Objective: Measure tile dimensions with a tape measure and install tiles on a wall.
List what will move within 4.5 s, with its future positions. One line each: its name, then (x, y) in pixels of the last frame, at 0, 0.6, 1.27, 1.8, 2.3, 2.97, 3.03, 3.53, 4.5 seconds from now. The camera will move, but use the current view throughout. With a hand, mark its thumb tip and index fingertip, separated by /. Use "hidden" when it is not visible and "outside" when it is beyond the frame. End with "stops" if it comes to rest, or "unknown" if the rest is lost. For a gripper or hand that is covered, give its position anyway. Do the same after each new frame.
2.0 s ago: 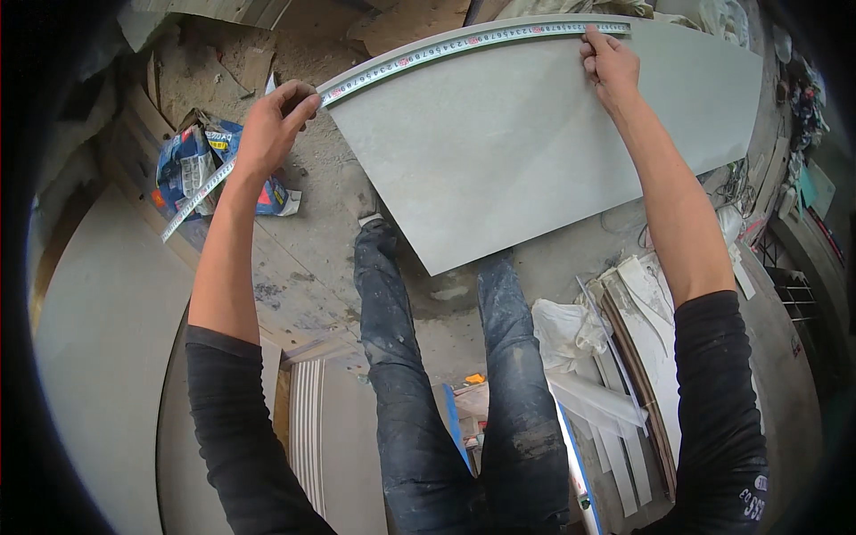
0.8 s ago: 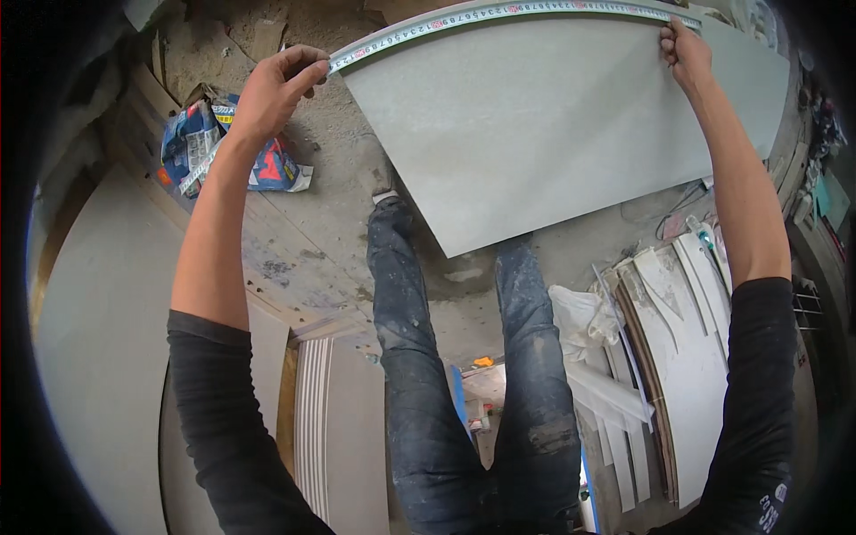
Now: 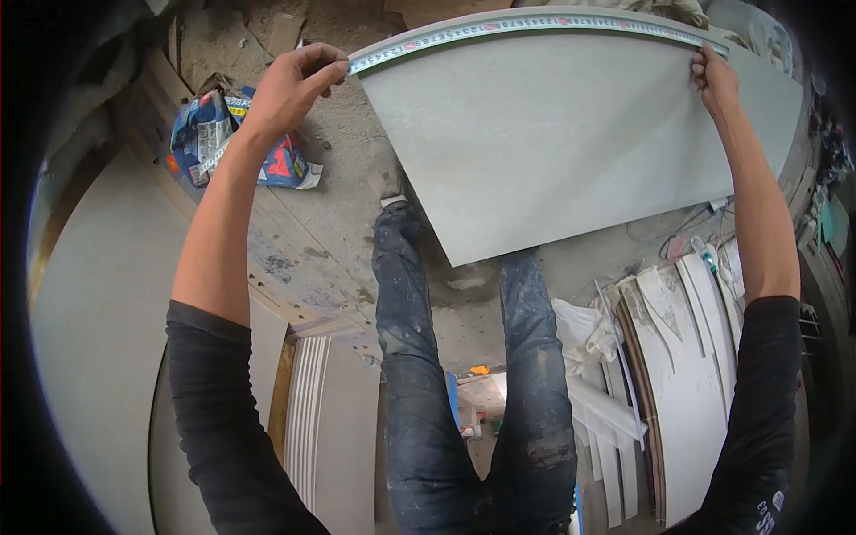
left hand: (344, 64)/(342, 65) (345, 64)/(344, 66) (349, 63)/(346, 67) (345, 64)/(345, 65) (346, 63)/(344, 63) (345, 66)/(347, 66) (346, 65)/(345, 66) (345, 64)/(344, 65) (312, 73)/(296, 89)
right hand: (701, 39)/(695, 45) (705, 38)/(699, 44) (705, 38)/(701, 44) (705, 37)/(700, 44) (703, 38)/(699, 44) (703, 37)/(699, 43) (704, 37)/(700, 44) (707, 38)/(702, 45) (675, 33)/(670, 41)

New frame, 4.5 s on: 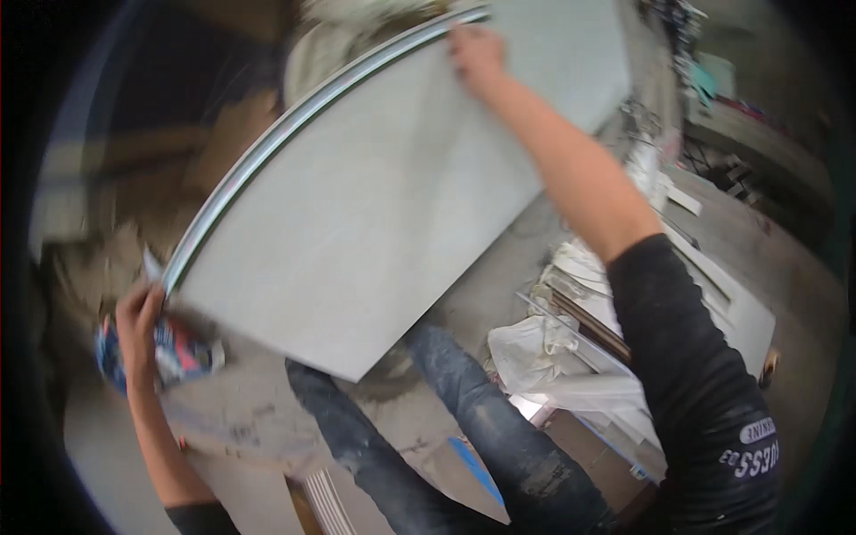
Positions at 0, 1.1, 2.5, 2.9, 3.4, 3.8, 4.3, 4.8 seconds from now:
steel measuring tape strip: (281, 131) (325, 69) (363, 58) (360, 61) (353, 64) (350, 68) (363, 76) (341, 141)
left hand: (162, 286)/(161, 300) (158, 277)/(158, 294) (159, 277)/(159, 295) (159, 278)/(161, 293) (158, 277)/(161, 292) (160, 280)/(163, 293) (172, 281)/(170, 300) (205, 298)/(205, 303)
right hand: (456, 27)/(457, 39) (551, 3)/(526, 13) outside/(519, 2) outside/(517, 1) outside outside (531, 1)/(522, 5) (541, 25)/(534, 26)

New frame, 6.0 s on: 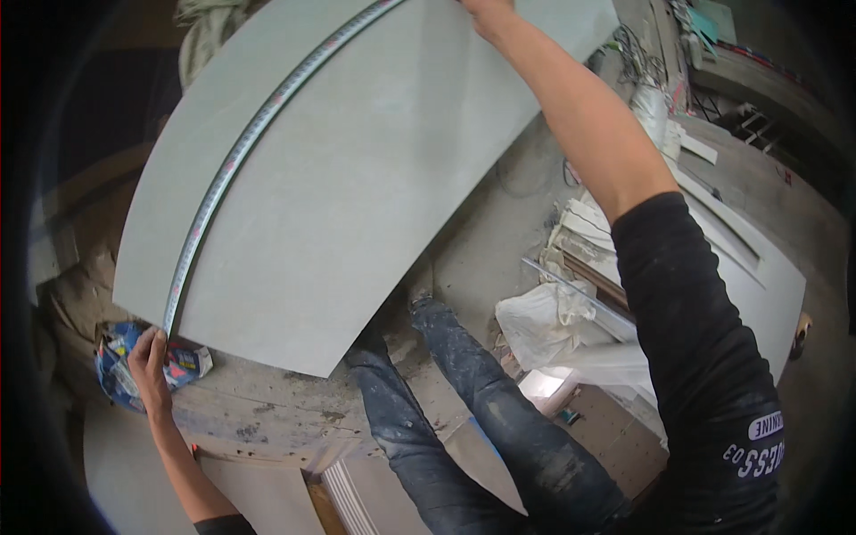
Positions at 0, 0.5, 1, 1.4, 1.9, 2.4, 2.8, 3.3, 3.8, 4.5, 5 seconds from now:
steel measuring tape strip: (251, 136) (308, 131) (335, 151) (345, 176) (358, 188) (376, 207) (396, 215) (411, 230) (418, 237) (346, 434) hidden
small pencil: hidden (466, 16) (475, 34) (487, 53) (495, 64) (507, 74) (518, 93) (524, 110) (531, 122) (621, 241) (677, 362)
left hand: (161, 332)/(163, 349) (190, 347)/(195, 358) (213, 356)/(219, 367) (234, 362)/(238, 376) (246, 365)/(249, 368) (268, 371)/(271, 379) (283, 377)/(286, 385) (301, 381)/(304, 390) (305, 386)/(307, 391) outside outside
right hand: outside outside/(459, 5) (481, 23)/(474, 30) (490, 38)/(483, 44) (498, 51)/(492, 56) (508, 69)/(500, 71) (519, 89)/(511, 92) (524, 107)/(518, 105) (535, 118)/(528, 120) (572, 387)/(565, 385) (679, 375)/(659, 369)

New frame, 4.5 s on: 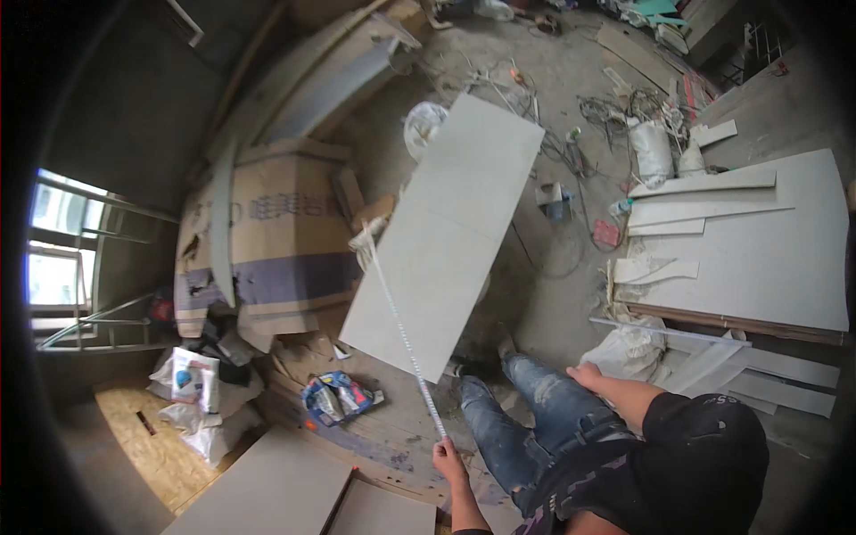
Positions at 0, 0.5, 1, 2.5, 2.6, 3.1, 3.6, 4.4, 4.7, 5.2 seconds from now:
steel measuring tape strip: (404, 337) (310, 332) (353, 365) outside outside outside outside outside outside hidden
small pencil: (522, 270) (544, 310) hidden hidden hidden outside outside hidden hidden hidden
left hand: (446, 438)/(452, 445) (426, 458)/(428, 463) (462, 487)/(462, 487) (495, 497)/(494, 493) (493, 495)/(494, 494) (554, 529)/(554, 518) (496, 529)/(499, 520) (481, 522)/(482, 517) (480, 527)/(478, 518) (451, 493)/(446, 489)
right hand: (568, 371)/(574, 375) (533, 312)/(541, 318) (544, 340)/(551, 344) outside outside outside outside outside outside outside

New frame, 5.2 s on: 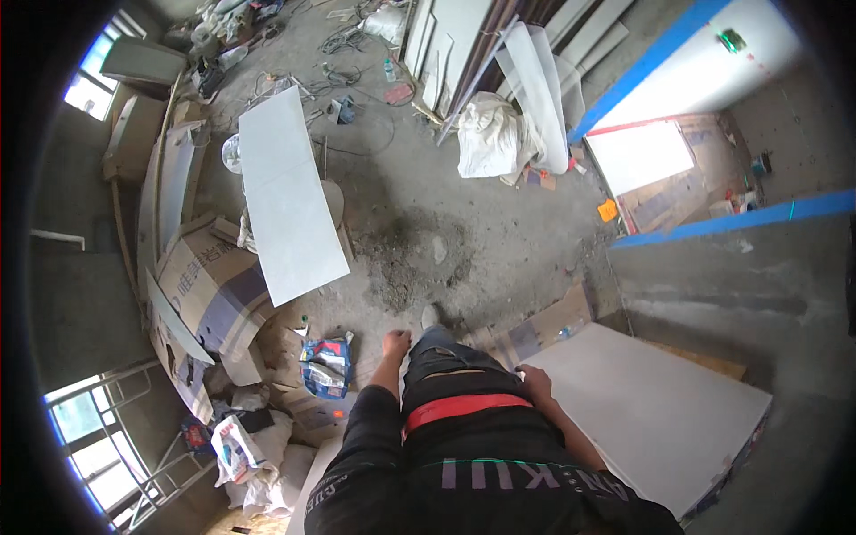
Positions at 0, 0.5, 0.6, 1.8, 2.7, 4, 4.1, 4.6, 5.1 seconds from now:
large light gray rectangular tile: (285, 194) (285, 194) (285, 194) (285, 194) (293, 176) (269, 123) (274, 123) (370, 121) (501, 144)
left hand: (411, 331)/(410, 334) (393, 286)/(395, 292) (400, 256)/(402, 265) (271, 177)/(276, 183) (245, 204)/(250, 213) (188, 116)/(182, 128) (183, 122)/(178, 133) (224, 118)/(220, 118) (389, 130)/(371, 120)
right hand: (519, 377)/(521, 368) (522, 301)/(516, 291) (524, 265)/(518, 255) (329, 113)/(332, 121) (310, 143)/(314, 154) (295, 160)/(293, 175) (305, 164)/(301, 178) (391, 165)/(379, 168) (496, 182)/(477, 175)

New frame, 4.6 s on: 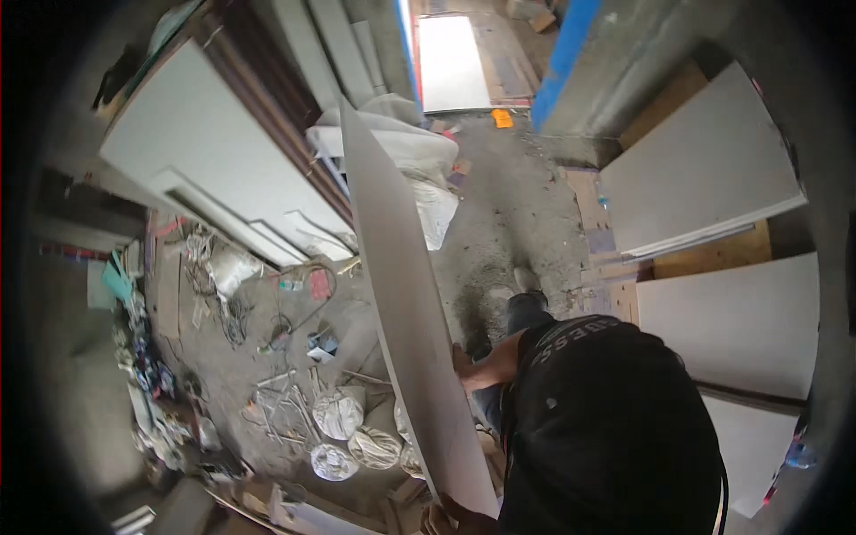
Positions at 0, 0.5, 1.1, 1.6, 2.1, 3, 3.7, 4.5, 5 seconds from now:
large light gray rectangular tile: (412, 334) (484, 213) (497, 86) (490, 24) outside outside outside outside outside
left hand: (447, 509)/(432, 512) (592, 342)/(563, 357) (533, 92)/(508, 96) (474, 40)/(462, 50) outside outside outside outside outside
right hand: (453, 323)/(442, 333) (505, 225)/(486, 240) (509, 106)/(491, 115) (493, 37)/(480, 45) (476, 8)/(464, 17) outside outside outside outside

